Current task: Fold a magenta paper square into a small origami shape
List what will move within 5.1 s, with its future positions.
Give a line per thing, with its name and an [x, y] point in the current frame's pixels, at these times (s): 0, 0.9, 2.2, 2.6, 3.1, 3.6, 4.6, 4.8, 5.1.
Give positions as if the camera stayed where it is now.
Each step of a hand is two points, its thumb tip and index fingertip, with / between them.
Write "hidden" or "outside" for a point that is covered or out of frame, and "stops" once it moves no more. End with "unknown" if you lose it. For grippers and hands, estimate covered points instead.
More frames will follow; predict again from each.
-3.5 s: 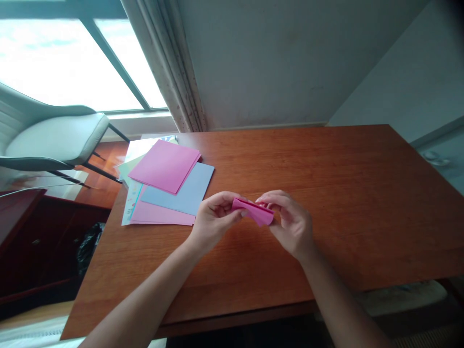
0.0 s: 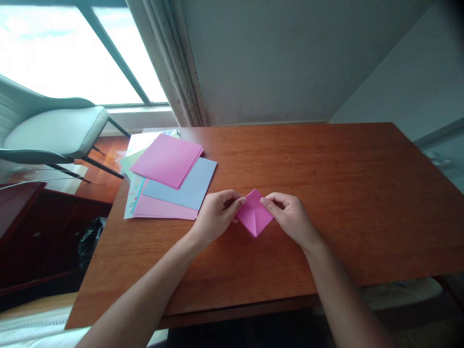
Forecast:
folded magenta origami paper: [255, 214] [257, 209] [253, 210] [259, 218] [252, 200] [250, 199] [257, 200] stops
left hand: [249, 201]/[244, 213] [249, 205]/[244, 208] [249, 201]/[244, 208] [254, 209]/[249, 216] [246, 194]/[243, 194] [243, 192]/[246, 191] [250, 200]/[246, 201] stops
right hand: [262, 200]/[260, 210] [266, 196]/[262, 202] [263, 202]/[268, 211] [262, 200]/[260, 206] [269, 195]/[259, 200] [264, 202]/[257, 190] [267, 195]/[263, 194] stops

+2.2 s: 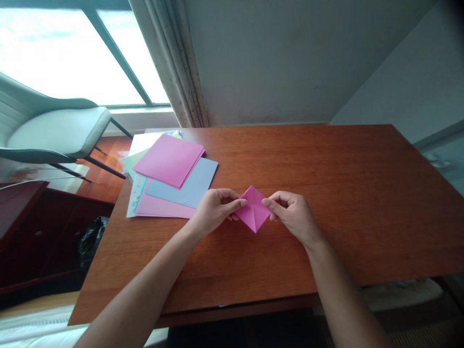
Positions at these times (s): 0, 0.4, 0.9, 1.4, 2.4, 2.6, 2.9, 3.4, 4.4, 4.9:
folded magenta origami paper: [254, 210] [259, 218] [253, 199] [251, 198] [257, 200] [257, 200] [257, 200] [255, 201] [247, 210] [248, 211]
left hand: [249, 201]/[244, 207] [254, 209]/[250, 216] [246, 194]/[244, 194] [244, 192]/[246, 190] [250, 200]/[246, 201] [249, 198]/[245, 199] [248, 198]/[246, 200] stops
right hand: [263, 202]/[268, 211] [262, 199]/[260, 206] [269, 194]/[260, 200] [264, 201]/[257, 190] [267, 195]/[264, 194] [267, 194]/[264, 194] [267, 194]/[264, 193] [267, 195]/[263, 193] [266, 199]/[260, 198] [265, 198]/[261, 201]

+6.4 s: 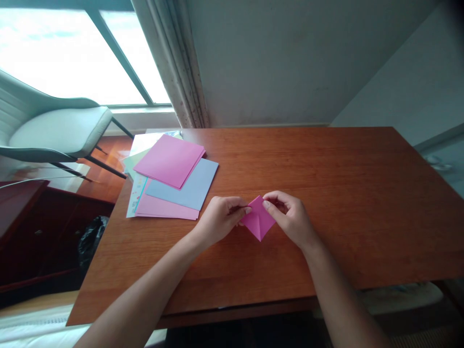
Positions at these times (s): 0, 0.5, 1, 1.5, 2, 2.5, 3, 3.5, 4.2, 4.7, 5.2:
folded magenta origami paper: [259, 218] [264, 212] [254, 201] [253, 198] [254, 202] [256, 199] [258, 201] [253, 204] stops
left hand: [252, 210]/[249, 219] [253, 207]/[251, 217] [247, 197]/[244, 198] [246, 199]/[240, 200] [248, 200]/[241, 200] [250, 201]/[246, 198] [252, 208]/[253, 205] [251, 208]/[252, 204] [250, 200]/[251, 192] [246, 195]/[247, 191] [246, 194]/[242, 181]
right hand: [264, 203]/[261, 203] [271, 193]/[265, 194] [269, 196]/[266, 191] [272, 194]/[269, 189] [260, 208]/[257, 185] [263, 201]/[262, 192] [260, 201]/[259, 197] [259, 209]/[253, 201] [265, 199]/[260, 199] [265, 197]/[262, 203] [261, 202]/[259, 199]

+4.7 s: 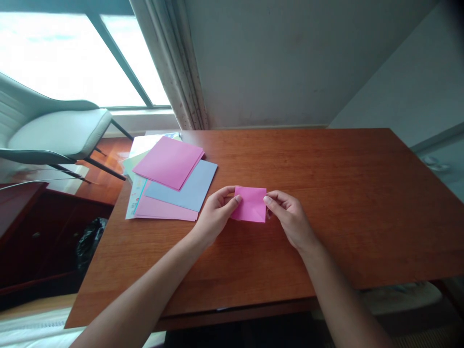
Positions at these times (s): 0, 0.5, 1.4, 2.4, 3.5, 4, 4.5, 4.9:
folded magenta origami paper: [250, 204] [248, 204] [253, 206] [256, 212] stops
left hand: [245, 197]/[246, 192] [245, 196]/[241, 183] [249, 203]/[248, 201] [246, 209]/[248, 194] [251, 224]/[257, 219] stops
right hand: [264, 198]/[260, 204] [260, 203]/[258, 200] [261, 202]/[262, 199] [269, 212]/[261, 207] [268, 219]/[262, 221] stops

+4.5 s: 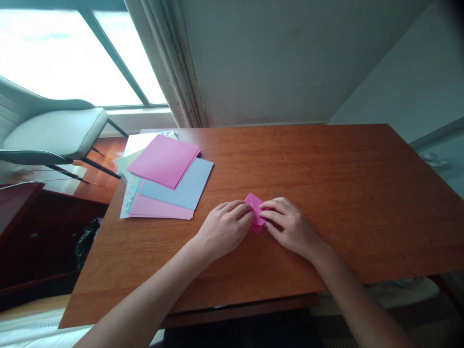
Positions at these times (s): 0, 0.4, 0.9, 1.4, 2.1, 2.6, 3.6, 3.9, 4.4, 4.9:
left hand: [249, 222]/[253, 218] [249, 222]/[252, 219] [248, 221]/[252, 220] [247, 223]/[253, 220] [251, 229]/[255, 221] [254, 234]/[254, 222] [255, 225]/[253, 209] [245, 216]/[254, 194] [242, 217]/[256, 199] [248, 215]/[257, 209]
right hand: [266, 220]/[258, 218] [266, 219]/[258, 217] [272, 214]/[262, 203] [273, 210]/[264, 206] [273, 213]/[262, 212] [272, 213]/[262, 211] [258, 214]/[251, 199] [263, 212]/[253, 199] [267, 211]/[255, 199] [267, 212]/[256, 198]

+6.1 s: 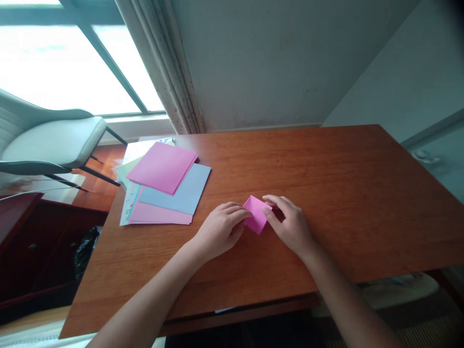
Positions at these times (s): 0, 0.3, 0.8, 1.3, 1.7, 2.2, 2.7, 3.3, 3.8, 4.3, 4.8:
folded magenta origami paper: [257, 214] [256, 212] [256, 214] [260, 215] [258, 219] [257, 220] [257, 221] [255, 217] [254, 222] stops
left hand: [243, 223]/[255, 220] [241, 212]/[241, 191] [245, 223]/[254, 215] [246, 226]/[258, 216] [245, 225]/[256, 217] [243, 223]/[254, 213] [242, 222]/[252, 212] [247, 224]/[254, 223] [248, 232]/[255, 232] [244, 226]/[252, 224] [242, 225]/[251, 216]
right hand: [268, 209]/[262, 199] [266, 208]/[264, 201] [267, 214]/[267, 213] [268, 214]/[270, 214] [268, 215]/[269, 214] [268, 214]/[268, 213] [268, 214]/[269, 212] [259, 226]/[254, 222] [262, 230]/[256, 226] [264, 228]/[258, 226] [265, 227]/[262, 224]

